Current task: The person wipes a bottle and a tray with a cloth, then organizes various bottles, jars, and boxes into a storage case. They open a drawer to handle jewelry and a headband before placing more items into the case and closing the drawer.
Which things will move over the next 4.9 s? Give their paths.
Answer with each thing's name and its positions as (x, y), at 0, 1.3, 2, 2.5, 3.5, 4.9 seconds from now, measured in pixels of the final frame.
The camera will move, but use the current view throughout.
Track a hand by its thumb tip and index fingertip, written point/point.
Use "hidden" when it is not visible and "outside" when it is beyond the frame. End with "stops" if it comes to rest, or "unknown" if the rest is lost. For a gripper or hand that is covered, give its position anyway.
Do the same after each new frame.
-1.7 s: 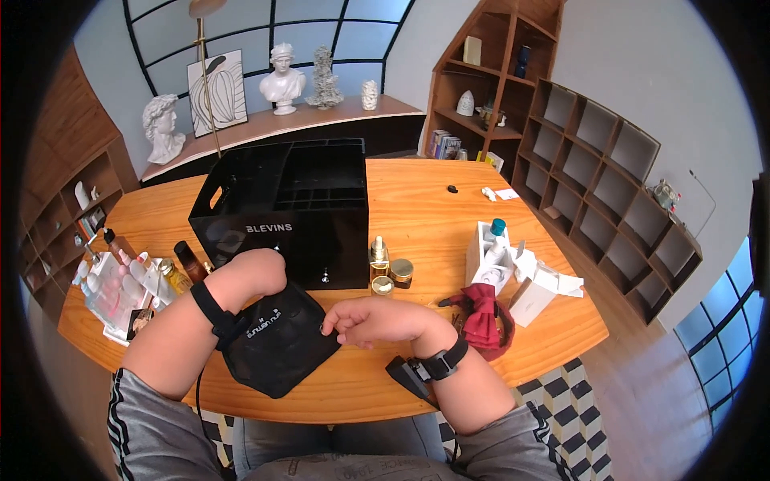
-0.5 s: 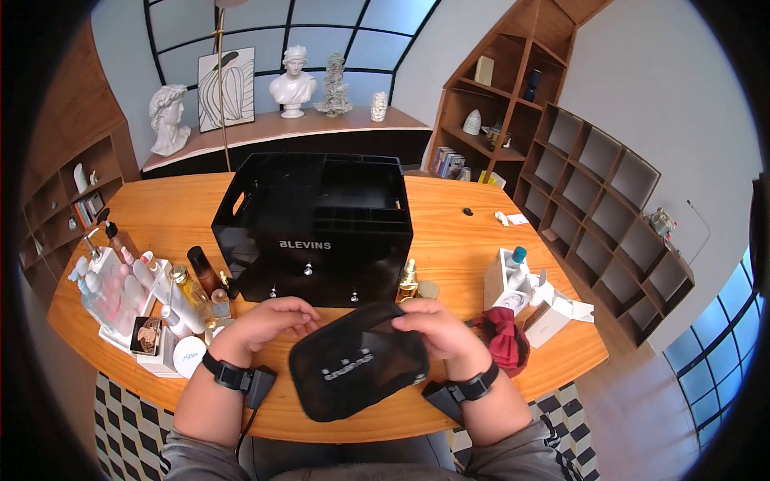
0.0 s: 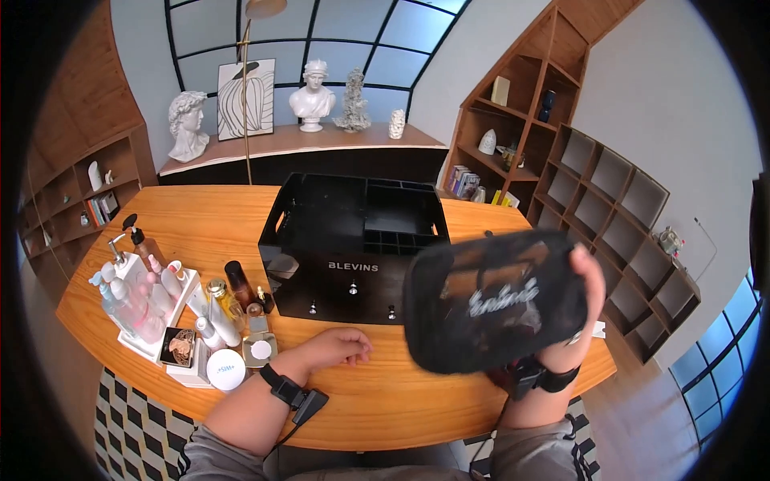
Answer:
black mesh cosmetic pouch: (496, 303) (482, 262) (474, 265) stops
gold glass dropper bottle: (440, 300) (440, 300) (440, 300) (440, 300) (483, 262) (376, 195)
right hand: (566, 283)/(567, 261) (516, 238)/(513, 247) (502, 255)/(502, 266) (465, 276)/(469, 269) (490, 252)/(498, 245) (373, 200)/(379, 182)

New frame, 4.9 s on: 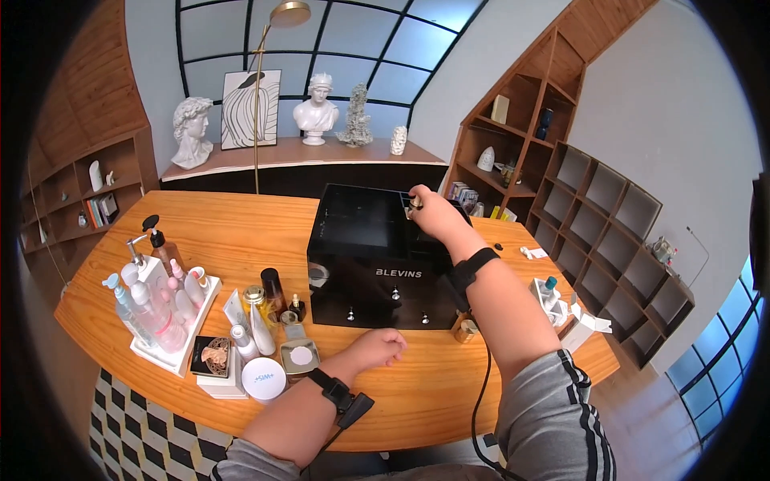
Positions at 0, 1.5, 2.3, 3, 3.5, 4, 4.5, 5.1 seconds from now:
small gold jar: (466, 331) (466, 331) (466, 331) (463, 331) (474, 316) (488, 312) stops
right hand: (410, 213)/(413, 196) (453, 218)/(462, 199) (483, 320)/(478, 304) (473, 335)/(467, 319) (472, 328)/(479, 315) (488, 319)/(497, 306) (486, 324)/(493, 299) (484, 325)/(492, 308)

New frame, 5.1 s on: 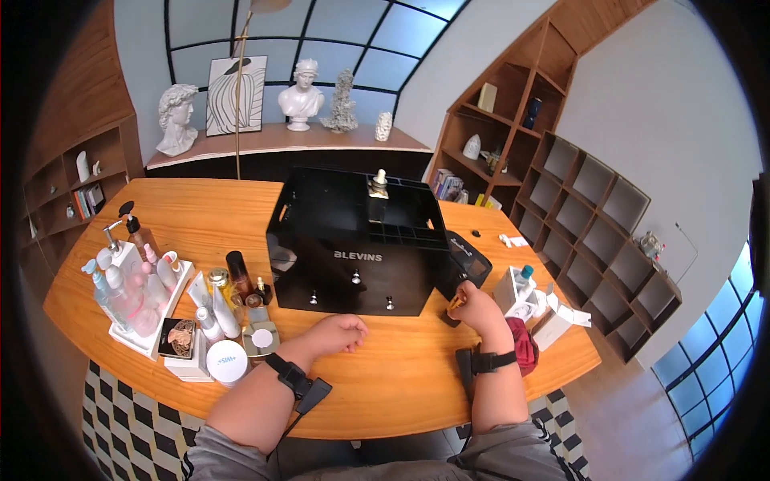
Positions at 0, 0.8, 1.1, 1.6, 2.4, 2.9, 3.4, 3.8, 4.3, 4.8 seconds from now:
gold glass dropper bottle: (378, 188) (378, 188) (378, 188) (378, 188) (378, 188) (378, 188) (378, 188) (378, 188) (397, 197) (420, 211)
small gold jar: (457, 302) hidden hidden hidden (382, 201) (382, 201) (382, 201) (382, 201) (397, 212) (421, 229)
dark jar with gold lid: (451, 316) hidden hidden hidden (382, 214) (382, 214) (382, 214) (382, 214) (397, 224) (419, 243)
black BLEVINS storage case: (357, 242) (357, 242) (357, 242) (357, 242) (357, 242) (357, 242) (357, 242) (357, 242) (367, 250) (387, 269)
left hand: (359, 334)/(367, 336) (366, 335)/(370, 334) (365, 335)/(370, 335) (364, 336)/(370, 335) (367, 336)/(372, 337) (324, 315)/(323, 297) (284, 351)/(277, 316) (277, 366)/(269, 335) (271, 365)/(265, 323) (271, 358)/(266, 324)
right hand: (452, 313)/(462, 295) (380, 194)/(390, 176) (375, 208)/(384, 184) (374, 217)/(379, 194) (409, 225)/(414, 230) (410, 226)/(417, 231) (410, 226)/(419, 234) (411, 227)/(419, 234) (423, 240)/(432, 248) (447, 262)/(458, 271)

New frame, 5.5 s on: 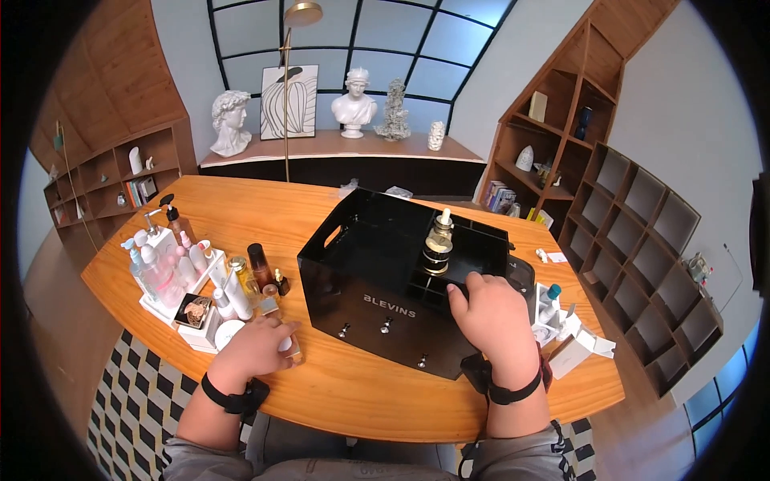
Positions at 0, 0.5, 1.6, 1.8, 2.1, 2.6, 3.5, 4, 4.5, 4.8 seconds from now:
square glass bottle with white round top: (289, 348) (322, 211) (364, 237) (367, 227) stops
black square compact with portrait: (194, 310) (194, 310) (194, 310) (194, 310) (194, 310) (194, 310) (178, 320) (142, 208) hidden hidden
white cube box lid: (203, 328) (203, 328) (203, 328) (203, 328) (203, 328) (203, 328) (192, 326) (162, 207) (176, 307) (180, 308)
left hand: (292, 362)/(295, 326) (336, 242)/(339, 180) (363, 265)/(373, 249) (359, 258)/(368, 239) (350, 253)/(363, 224) (193, 324)/(191, 275) (191, 343)/(176, 301) (163, 242)/(153, 189) (186, 302)/(167, 282) (190, 305)/(171, 289)

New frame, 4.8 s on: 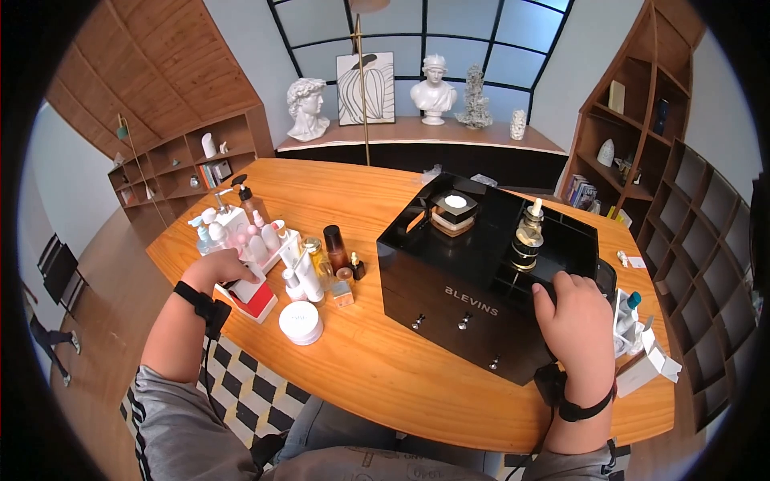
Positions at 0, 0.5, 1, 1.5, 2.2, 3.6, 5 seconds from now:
black square compact with portrait: hidden hidden (242, 282) (247, 292) hidden (428, 214) hidden
white cube box lid: (245, 286) (255, 295) (255, 297) (259, 297) (258, 300) (455, 225) (438, 226)
white and red box base: (255, 302) (255, 302) (255, 302) (258, 307) (267, 316) (448, 249) (425, 248)
left hand: (256, 284)/(238, 267) (264, 296)/(242, 274) (256, 290)/(245, 272) (247, 313)/(258, 278) (257, 315)/(249, 275) (419, 236)/(462, 200) (465, 210)/(463, 206)

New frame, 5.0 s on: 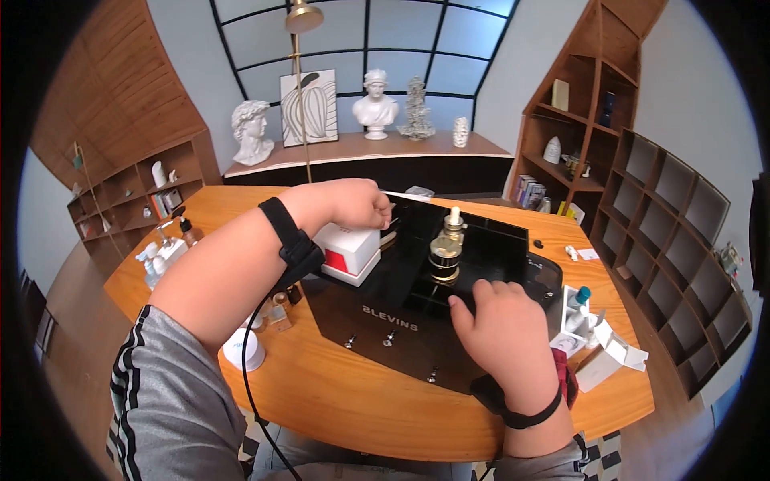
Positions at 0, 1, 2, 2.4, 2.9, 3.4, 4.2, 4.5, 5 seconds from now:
round white jar: (243, 350) (244, 349) (247, 302) (346, 222) stops
white squeeze tube: (247, 307) (247, 307) (247, 307) (247, 307) (247, 307) (247, 307) (244, 306) (225, 290) (269, 226)
left hand: (381, 227)/(380, 223) (252, 379)/(234, 343) (255, 332)/(232, 293) (350, 243)/(330, 207) (247, 257)/(229, 223) (227, 298)/(220, 294) (230, 288)/(226, 295) (208, 276)/(204, 278) (244, 207)/(237, 209)

